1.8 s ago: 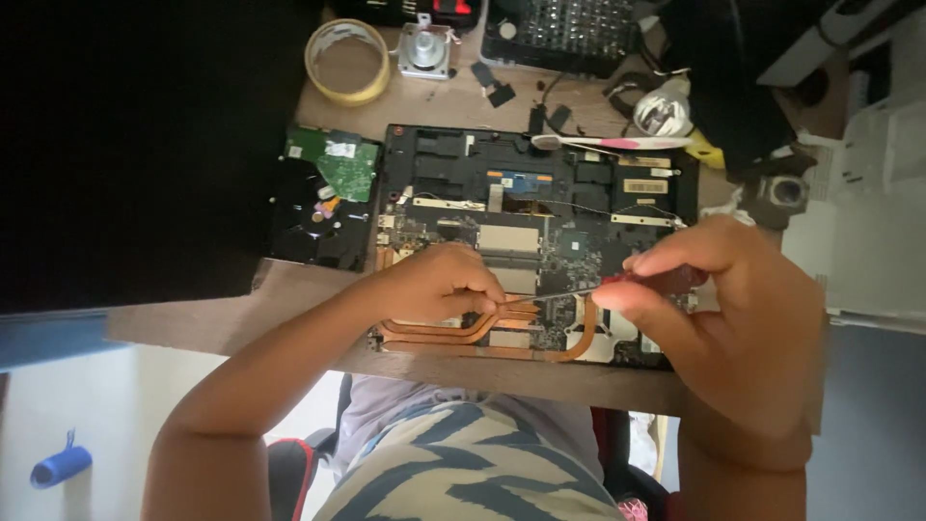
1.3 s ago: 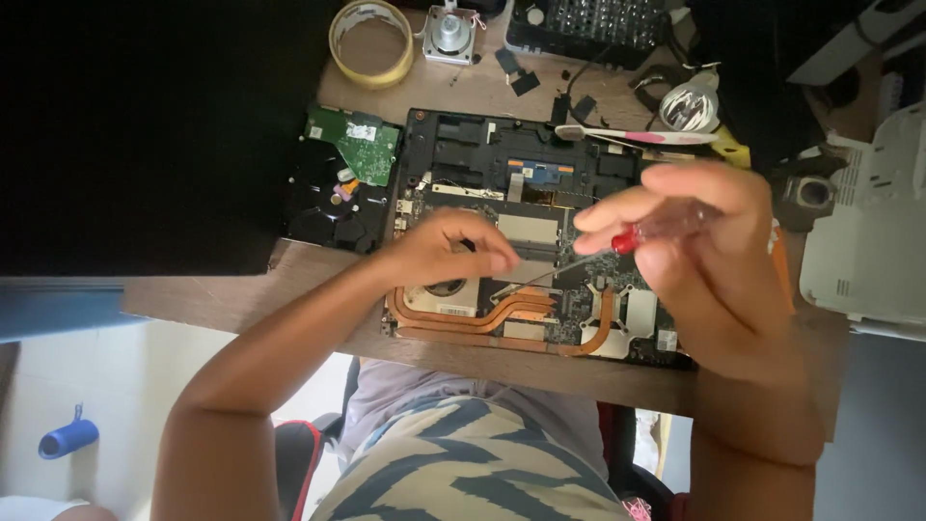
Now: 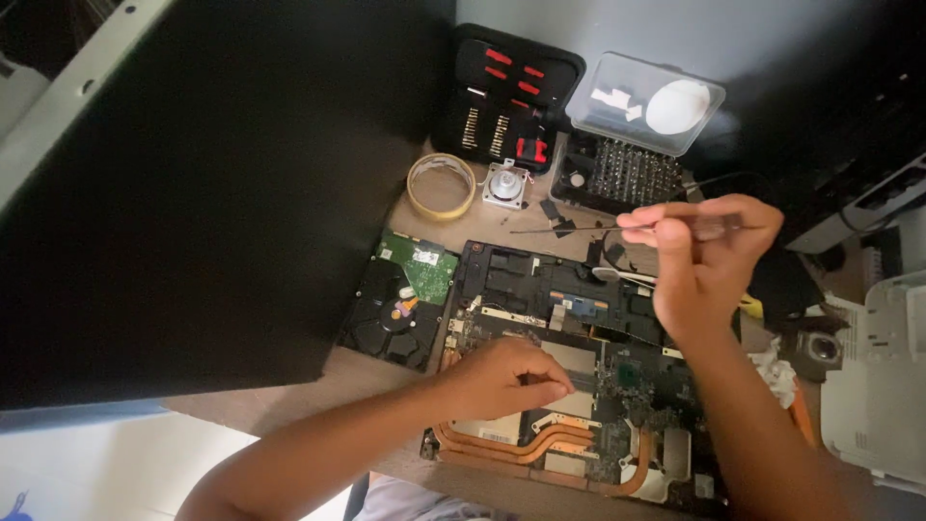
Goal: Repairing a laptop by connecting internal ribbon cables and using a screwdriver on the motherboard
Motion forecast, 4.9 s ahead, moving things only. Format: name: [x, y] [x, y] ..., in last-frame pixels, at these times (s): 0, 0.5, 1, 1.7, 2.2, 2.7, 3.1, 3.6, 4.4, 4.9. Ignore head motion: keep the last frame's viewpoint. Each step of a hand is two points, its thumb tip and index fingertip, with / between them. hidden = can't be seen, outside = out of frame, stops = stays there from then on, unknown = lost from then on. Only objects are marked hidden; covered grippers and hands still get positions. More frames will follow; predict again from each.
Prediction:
long screwdriver with red translucent handle: [619, 227] [598, 222] [689, 276] [829, 386] [813, 385] [791, 388] [779, 390] [780, 392] [782, 396] [784, 402]
left hand: [562, 390]/[571, 392] [565, 391]/[571, 388] [562, 389]/[570, 391] [586, 344]/[597, 340] [597, 336]/[603, 339] [603, 340]/[610, 336] [600, 339]/[606, 334] [601, 337]/[608, 334] [602, 347]/[603, 341] [602, 347]/[605, 342]
right hand: [673, 220]/[708, 211] [637, 214]/[675, 204] [763, 283]/[815, 280] outside outside outside/[922, 410] outside/[904, 407] unknown

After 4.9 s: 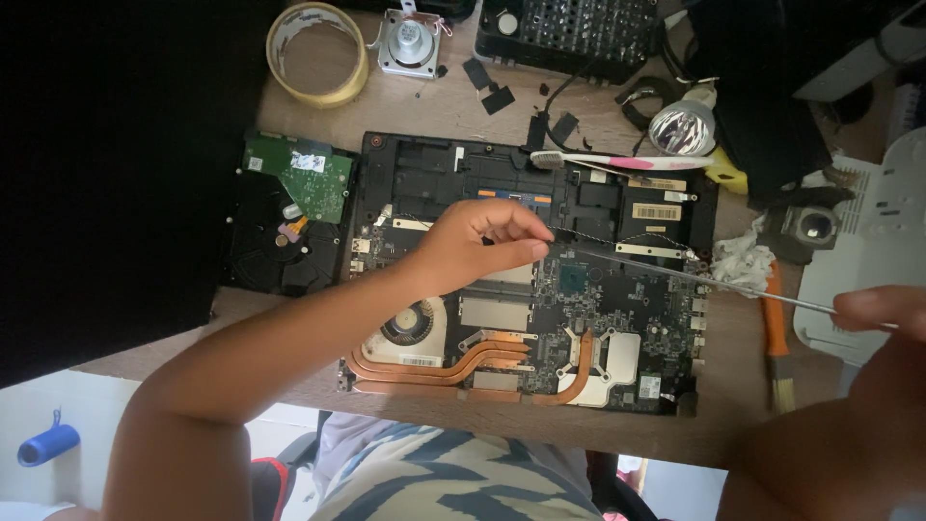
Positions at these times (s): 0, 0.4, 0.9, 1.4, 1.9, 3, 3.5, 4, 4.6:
long screwdriver with red translucent handle: [761, 294] [762, 291] [764, 288] [764, 288] [766, 291] [763, 292] [769, 302] [753, 335] [727, 391]
left hand: [542, 249]/[547, 242] [543, 250]/[549, 243] [542, 248]/[547, 241] [541, 250]/[548, 241] [541, 251]/[546, 244] [541, 254]/[548, 245] [537, 241]/[548, 239] [535, 320]/[564, 262] [530, 329]/[572, 250]

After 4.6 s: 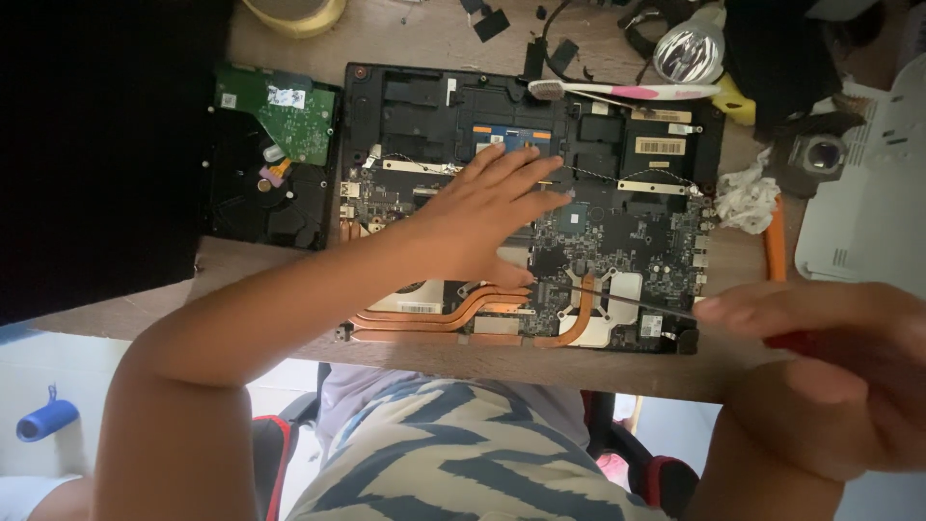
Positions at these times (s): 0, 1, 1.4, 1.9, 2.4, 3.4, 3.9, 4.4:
long screwdriver with red translucent handle: [731, 326] [736, 319] [737, 319] [724, 272] [709, 282] [703, 337] [679, 285] [693, 313]
left hand: [524, 280]/[567, 196] [524, 281]/[566, 197] [524, 281]/[566, 197] [537, 244]/[570, 216] [535, 243]/[559, 255] [527, 223]/[555, 240] [555, 296]/[555, 284] [548, 289]/[559, 286]
right hand: [820, 360]/[752, 317] [805, 353]/[856, 297] [802, 352]/[860, 301] [732, 273]/[904, 215] [719, 301]/[822, 244] [698, 353]/[745, 361] [678, 270]/[755, 269] [690, 367]/[796, 328]

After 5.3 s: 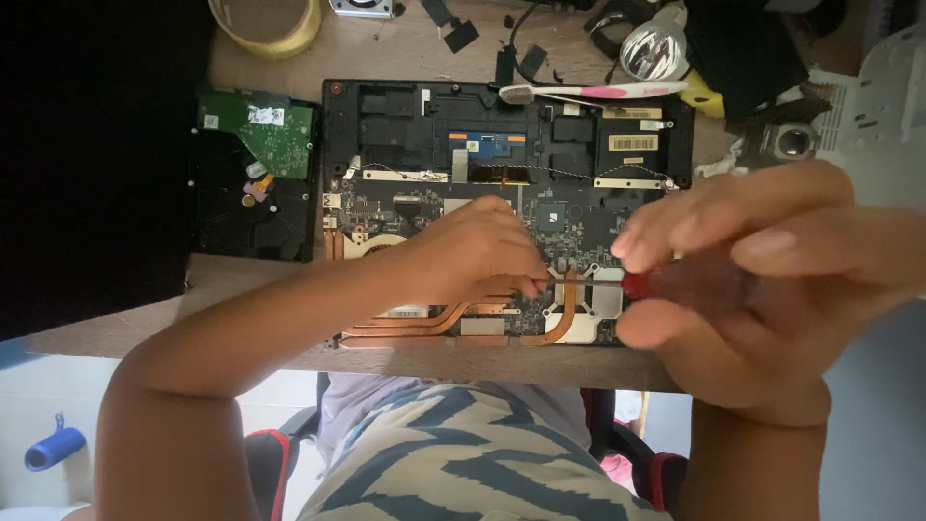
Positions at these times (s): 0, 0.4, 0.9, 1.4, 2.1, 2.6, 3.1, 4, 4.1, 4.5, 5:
left hand: [535, 297]/[541, 288] [508, 296]/[545, 290] [531, 292]/[541, 286] [513, 275]/[548, 288] [533, 282]/[543, 287] [537, 306]/[550, 278] [533, 284]/[540, 285] [516, 279]/[540, 289] [511, 277]/[540, 289] [534, 297]/[536, 284] [532, 287]/[534, 284]
right hand: [636, 317]/[766, 246] [650, 309]/[696, 264] [633, 332]/[760, 252] [635, 298]/[726, 235] [693, 315]/[723, 234] [608, 315]/[729, 274] [705, 343]/[670, 325] [665, 336]/[709, 305] [647, 343]/[715, 303] [680, 322]/[712, 247] [638, 351]/[725, 280]

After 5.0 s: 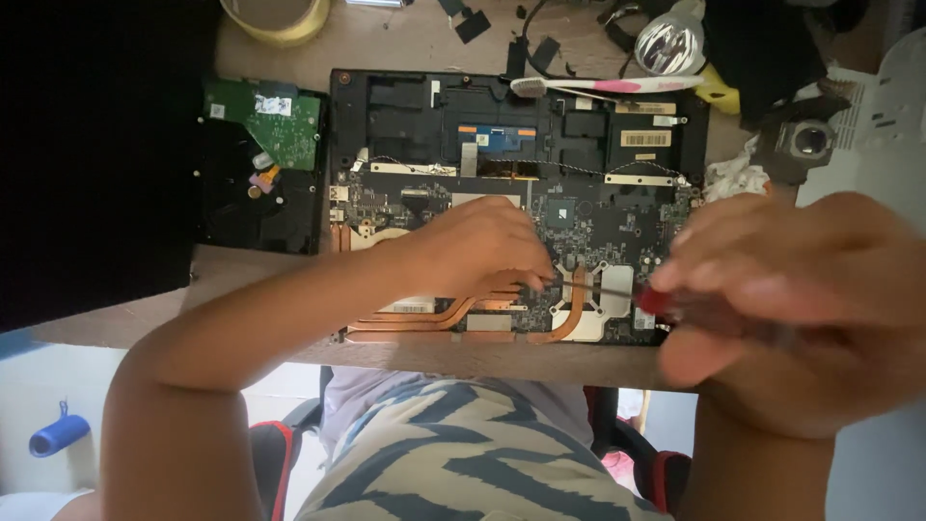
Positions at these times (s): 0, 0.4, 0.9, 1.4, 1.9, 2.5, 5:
long screwdriver with red translucent handle: [651, 300] [651, 284] [670, 277] [682, 276] [668, 249] [650, 281] hidden
left hand: [541, 285]/[542, 282] [534, 277]/[546, 282] [531, 282]/[551, 283] [546, 289]/[548, 281] [544, 285]/[548, 275] [543, 284]/[544, 279] [573, 305]/[593, 290]
right hand: [655, 353]/[750, 282] [775, 357]/[754, 272] [664, 312]/[744, 244] [756, 291]/[700, 203] [636, 261]/[726, 209] [698, 302]/[724, 262] unknown

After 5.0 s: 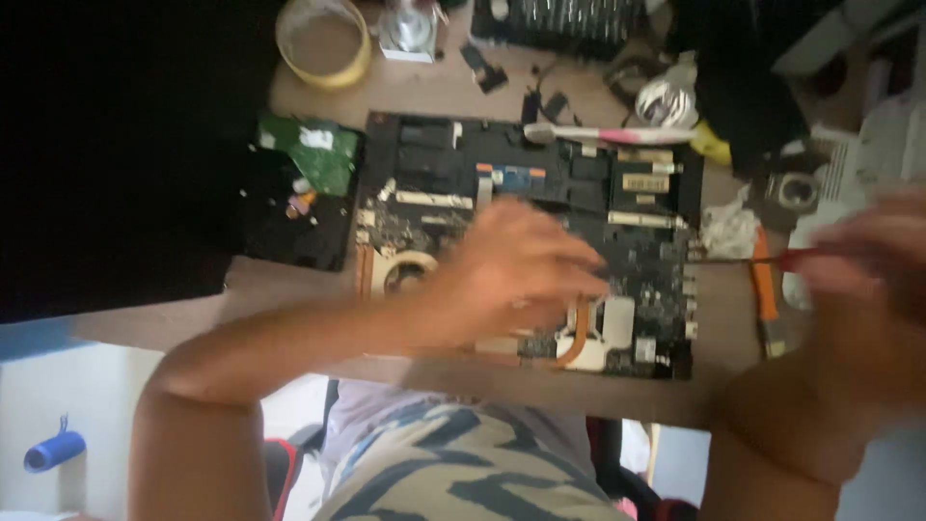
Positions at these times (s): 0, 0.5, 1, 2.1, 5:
long screwdriver with red translucent handle: hidden [768, 236] [838, 240] [559, 98] hidden

